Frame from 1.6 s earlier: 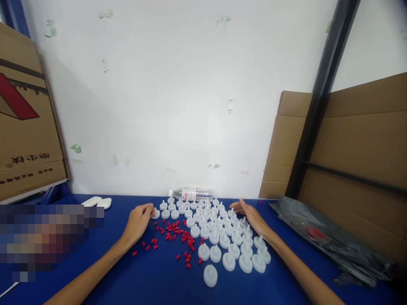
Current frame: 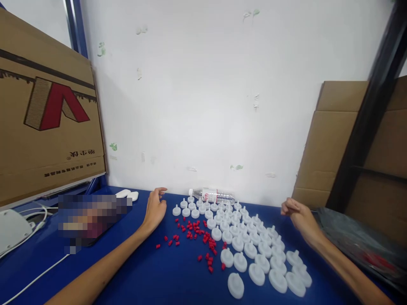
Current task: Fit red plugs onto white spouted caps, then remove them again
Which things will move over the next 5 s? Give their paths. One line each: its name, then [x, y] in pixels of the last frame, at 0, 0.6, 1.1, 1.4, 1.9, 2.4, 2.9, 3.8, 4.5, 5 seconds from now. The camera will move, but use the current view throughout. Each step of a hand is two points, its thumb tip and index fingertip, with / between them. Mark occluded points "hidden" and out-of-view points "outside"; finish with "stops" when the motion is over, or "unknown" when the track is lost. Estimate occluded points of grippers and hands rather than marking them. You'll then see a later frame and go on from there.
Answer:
white spouted cap: hidden hidden hidden hidden hidden hidden [267, 225] [272, 209] [224, 232] [225, 238]
left hand: [163, 199]/[168, 192] [163, 193]/[161, 193] [163, 193]/[160, 193] [160, 193]/[159, 193] [149, 190]/[149, 191] [193, 225]/[186, 232] [206, 259]/[199, 263] [209, 236]/[216, 234] [213, 240]/[221, 226] [208, 239]/[221, 236]
right hand: [291, 217]/[294, 213] [289, 217]/[293, 214] [278, 220]/[270, 221] [269, 214]/[263, 219] [264, 220]/[266, 226] [264, 223]/[265, 226] [265, 222]/[265, 224] [269, 211]/[271, 206] [232, 243]/[225, 228] [227, 247]/[221, 228]

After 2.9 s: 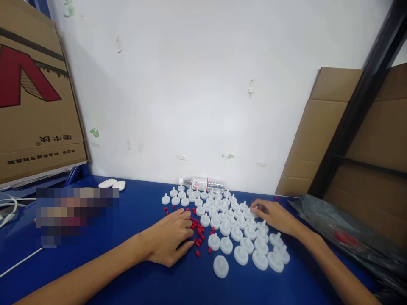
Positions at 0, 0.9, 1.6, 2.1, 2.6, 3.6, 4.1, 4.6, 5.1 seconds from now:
white spouted cap: [254, 211] [258, 197] [210, 219] [211, 225] [212, 229] [209, 237] [260, 190] [258, 205] hidden
small red plug: hidden hidden hidden hidden [204, 228] [241, 198] [253, 188] [259, 201] hidden
left hand: [193, 245]/[186, 249] [196, 224]/[204, 222] [200, 228]/[209, 214] [195, 227]/[208, 223] [199, 231]/[209, 228] [200, 235]/[197, 250] [200, 243]/[189, 252] [196, 249]/[187, 256] [197, 241]/[194, 243]
right hand: [252, 209]/[251, 210] [257, 198]/[259, 194] [218, 230]/[212, 216] [213, 234]/[209, 216] [212, 238]/[207, 219] [210, 245]/[205, 229] [256, 191]/[257, 187] [257, 201]/[259, 203] [249, 207]/[250, 208]

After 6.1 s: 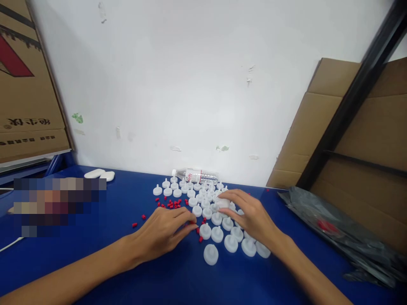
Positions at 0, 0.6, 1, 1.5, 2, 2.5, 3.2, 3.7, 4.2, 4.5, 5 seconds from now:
white spouted cap: [223, 202] [207, 225] [205, 226] [203, 223] [204, 229] [235, 196] [253, 204] [256, 207] hidden hidden hidden
small red plug: hidden [198, 225] [197, 225] [195, 223] [195, 228] [228, 194] hidden hidden hidden hidden hidden
left hand: [193, 227]/[195, 224] [194, 228]/[198, 225] [194, 224]/[195, 225] [195, 225]/[197, 222] [194, 229]/[195, 235] [189, 215]/[193, 215] [187, 220]/[186, 221] [186, 225]/[186, 227] [185, 219]/[185, 224] [184, 220]/[187, 223] [188, 219]/[195, 219]
right hand: [222, 211]/[219, 199] [202, 236]/[200, 216] [202, 235]/[197, 220] [203, 236]/[202, 225] [201, 243]/[202, 232] [233, 197]/[230, 194] [257, 200]/[257, 202] [253, 194]/[256, 199] [237, 198]/[232, 203] [238, 194]/[236, 205] [225, 205]/[223, 198]

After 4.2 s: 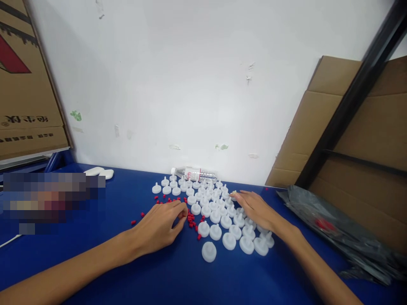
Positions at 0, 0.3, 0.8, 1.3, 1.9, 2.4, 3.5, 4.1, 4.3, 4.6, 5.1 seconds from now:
white spouted cap: [234, 197] [235, 195] [226, 199] [207, 214] [203, 219] [203, 220] [238, 202] stops
white spouted cap: hidden hidden hidden hidden hidden hidden [252, 214] [249, 203] [234, 192] [215, 205] [200, 222]
small red plug: hidden hidden hidden hidden [194, 220] [194, 221] hidden hidden hidden hidden [240, 197]
left hand: [184, 217]/[184, 222] [183, 218]/[186, 220] [187, 217]/[194, 217] [190, 219]/[201, 214] [184, 221]/[199, 216] [184, 219]/[200, 216] [189, 225]/[193, 225] [192, 217]/[192, 216] [192, 217]/[193, 213] [192, 219]/[194, 215] [193, 223]/[195, 221]
right hand: [236, 196]/[231, 201] [237, 192]/[235, 203] [224, 203]/[222, 196] [209, 224]/[202, 211] [208, 227]/[200, 214] [208, 224]/[196, 214] [247, 192]/[248, 199] [248, 205]/[251, 202] [234, 196]/[236, 190] [214, 214]/[213, 200] [200, 231]/[197, 214]

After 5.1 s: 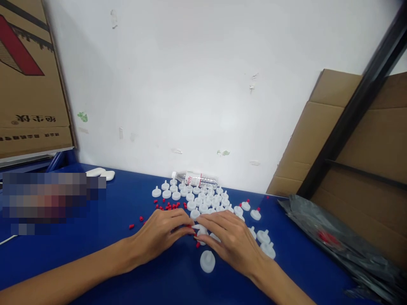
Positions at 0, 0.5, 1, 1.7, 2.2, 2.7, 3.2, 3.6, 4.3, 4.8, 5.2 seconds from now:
white spouted cap: [200, 229] [199, 232] [200, 231] [266, 192] hidden hidden hidden [262, 223] stops
white spouted cap: hidden hidden hidden hidden [251, 220] [249, 218] [249, 218] [247, 219] [244, 218] [231, 199] [202, 230]
small red plug: [192, 227] [192, 228] [225, 208] [257, 189] hidden hidden hidden hidden hidden hidden [265, 217]
left hand: [192, 229]/[194, 227] [192, 231]/[187, 237] [192, 234]/[184, 249] [190, 235]/[194, 231] [189, 233]/[191, 236] [187, 231]/[189, 232] [188, 230]/[189, 230] [192, 229]/[194, 224] [192, 230]/[194, 228] [192, 227]/[194, 226] [190, 228]/[198, 223]
right hand: [200, 238]/[197, 220] [200, 243]/[193, 224] [202, 245]/[195, 236] [256, 191]/[258, 192] [250, 212]/[252, 214] [243, 222]/[240, 213] [243, 224]/[239, 215] [245, 202]/[244, 205] [242, 218]/[238, 217] [239, 202]/[229, 199] [211, 231]/[202, 238]

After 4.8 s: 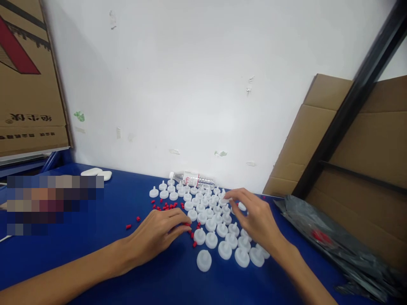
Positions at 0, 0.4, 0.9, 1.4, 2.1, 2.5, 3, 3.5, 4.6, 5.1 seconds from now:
white spouted cap: [227, 200] [199, 230] [199, 230] [199, 227] [197, 235] [196, 239] [219, 204] [248, 206] [242, 219] [242, 219]
white spouted cap: hidden hidden hidden hidden hidden hidden hidden [247, 233] [246, 232] [241, 203]
small red plug: [189, 225] [191, 228] [192, 230] [191, 226] [189, 232] [199, 220] [211, 206] [245, 202] [243, 213] hidden
left hand: [189, 228]/[191, 226] [186, 229]/[194, 224] [188, 233]/[194, 228] [188, 228]/[192, 225] [188, 231]/[182, 248] [189, 234]/[180, 254] [190, 228]/[195, 223] [189, 234]/[190, 238] [190, 234]/[186, 232] [190, 229]/[191, 228]
right hand: [235, 202]/[225, 200] [208, 232]/[198, 238] [206, 232]/[200, 236] [197, 239]/[195, 214] [197, 245]/[192, 224] [196, 247]/[191, 227] [222, 212]/[214, 203] [245, 205]/[247, 207] [251, 244]/[242, 230] [241, 207]/[240, 203]

